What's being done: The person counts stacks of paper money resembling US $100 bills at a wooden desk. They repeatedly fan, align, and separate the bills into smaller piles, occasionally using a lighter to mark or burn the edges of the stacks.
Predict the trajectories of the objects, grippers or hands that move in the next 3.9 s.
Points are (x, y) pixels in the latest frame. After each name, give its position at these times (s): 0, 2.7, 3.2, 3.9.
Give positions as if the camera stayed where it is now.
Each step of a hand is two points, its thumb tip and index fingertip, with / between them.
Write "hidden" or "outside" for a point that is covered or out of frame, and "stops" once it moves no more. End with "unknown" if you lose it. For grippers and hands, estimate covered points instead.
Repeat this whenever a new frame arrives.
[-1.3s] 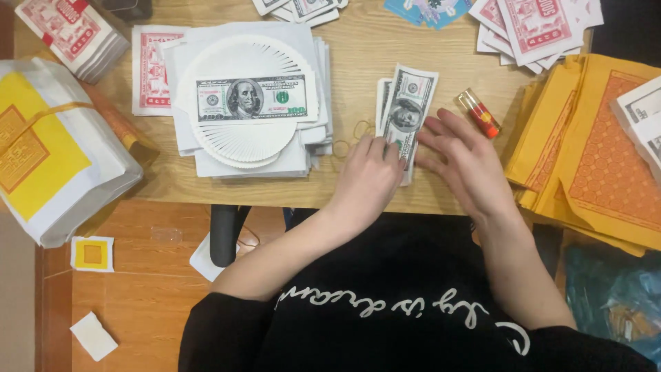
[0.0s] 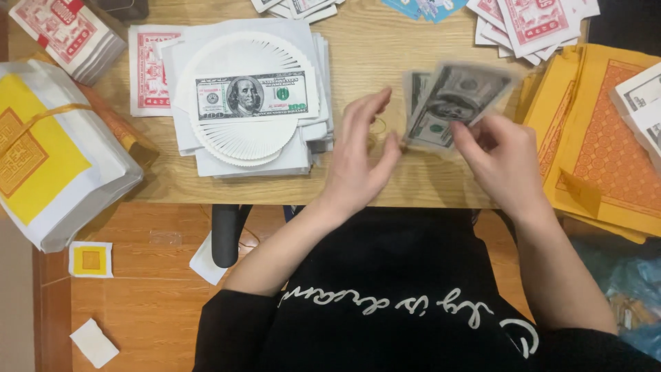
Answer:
fanned stack of $100 bills: (248, 98) (248, 98) (245, 88) (257, 79)
small bunch of $100 bills: (458, 103) outside stops
left hand: (395, 138)/(394, 93) (261, 141)/(256, 98) (229, 116)/(228, 95) (276, 137)/(258, 112)
right hand: (449, 126)/(463, 146) outside (254, 47)/(267, 75) (263, 94)/(281, 35)

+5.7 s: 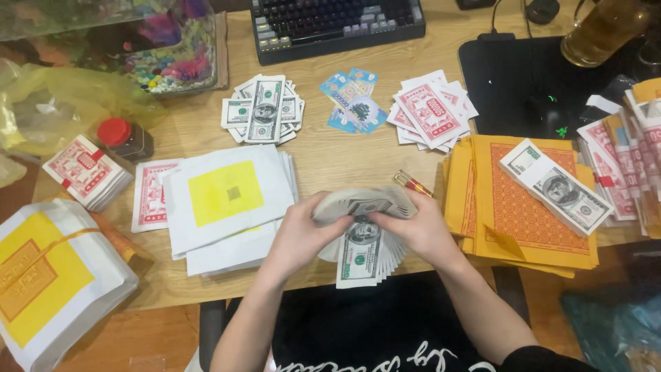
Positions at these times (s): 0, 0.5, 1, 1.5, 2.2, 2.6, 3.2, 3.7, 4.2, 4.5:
fanned stack of $100 bills: (365, 229) (371, 209) (357, 209) (357, 211) (364, 212) stops
small bunch of $100 bills: hidden hidden hidden hidden hidden (372, 212) (389, 226) (373, 211) (371, 206) (328, 132)
left hand: (350, 223)/(348, 199) (368, 207)/(340, 201) (341, 217)/(335, 212) (344, 218)/(338, 214) (352, 221)/(345, 218) (364, 220)/(349, 215) (378, 258)/(380, 188) (380, 232)/(392, 202) (354, 223)/(369, 201) (234, 188)/(217, 165)
right hand: (362, 220)/(370, 192) (375, 198)/(389, 165) (385, 199)/(391, 161) (375, 194)/(380, 160) (376, 182)/(380, 180) (379, 207)/(383, 194) (400, 222)/(399, 191) (390, 197)/(368, 176) (368, 184)/(363, 178) (361, 132)/(356, 129)

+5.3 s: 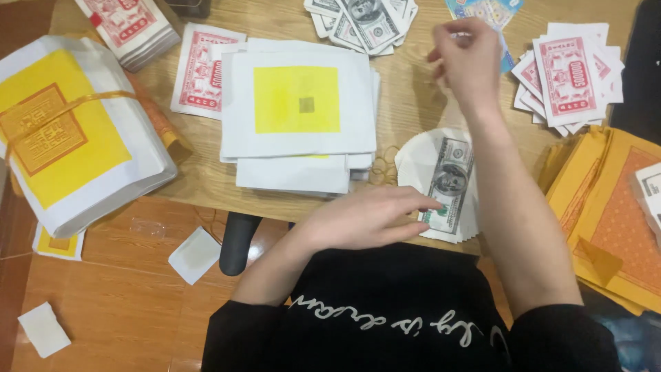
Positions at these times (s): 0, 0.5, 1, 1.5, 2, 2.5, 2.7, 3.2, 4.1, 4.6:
small bunch of $100 bills: hidden hidden hidden hidden hidden hidden (468, 182) (513, 194) (518, 179) outside
left hand: (426, 229)/(440, 210) (450, 219)/(454, 226) (446, 219)/(455, 222) (450, 220)/(453, 224) (446, 218)/(453, 226) (451, 218)/(454, 226) (450, 218)/(454, 225) (488, 201)/(456, 135) (480, 189)/(495, 192) (457, 191)/(471, 169)
right hand: (435, 30)/(437, 31) (483, 145)/(476, 137) (470, 139)/(439, 132) (453, 151)/(450, 142) (455, 131)/(432, 130) (450, 141)/(441, 138) (449, 157)/(448, 143) (502, 173)/(477, 134) (501, 144)/(506, 118) outside

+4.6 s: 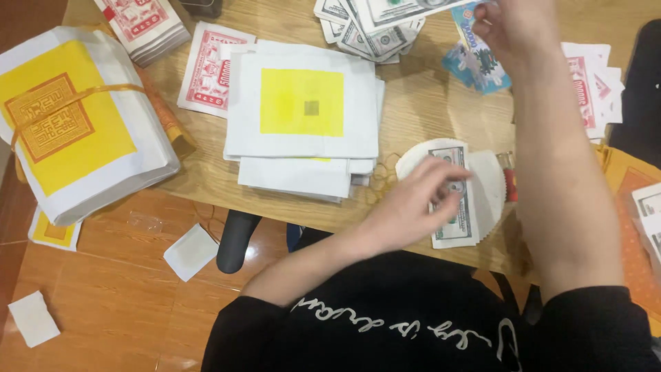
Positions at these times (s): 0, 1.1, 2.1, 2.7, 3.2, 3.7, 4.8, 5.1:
small bunch of $100 bills: (413, 8) (372, 17) stops
small bunch of $100 bills: hidden hidden hidden hidden hidden (451, 181) (487, 178) (496, 192)
left hand: (458, 200)/(472, 179) (465, 232)/(454, 225) (465, 234)/(456, 221) (455, 231)/(453, 222) (454, 233)/(456, 221) (454, 233)/(457, 221) (491, 201)/(508, 199) (492, 199)/(503, 201)
right hand: outside (459, 145)/(426, 145) (455, 151)/(425, 155) (435, 161)/(418, 153) (438, 156)/(421, 154) (445, 179)/(441, 150) (541, 192)/(536, 159) (533, 178)/(540, 128)

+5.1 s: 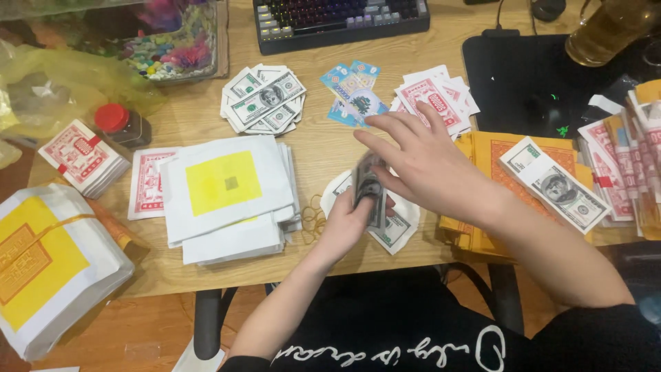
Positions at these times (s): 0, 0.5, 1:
small bunch of $100 bills: (369, 190) (356, 188) (304, 176)
left hand: (377, 198)/(389, 196) (363, 206)/(380, 197) (309, 185)/(329, 185)
right hand: (379, 170)/(358, 136) (362, 170)/(342, 144) (305, 141)/(305, 137)

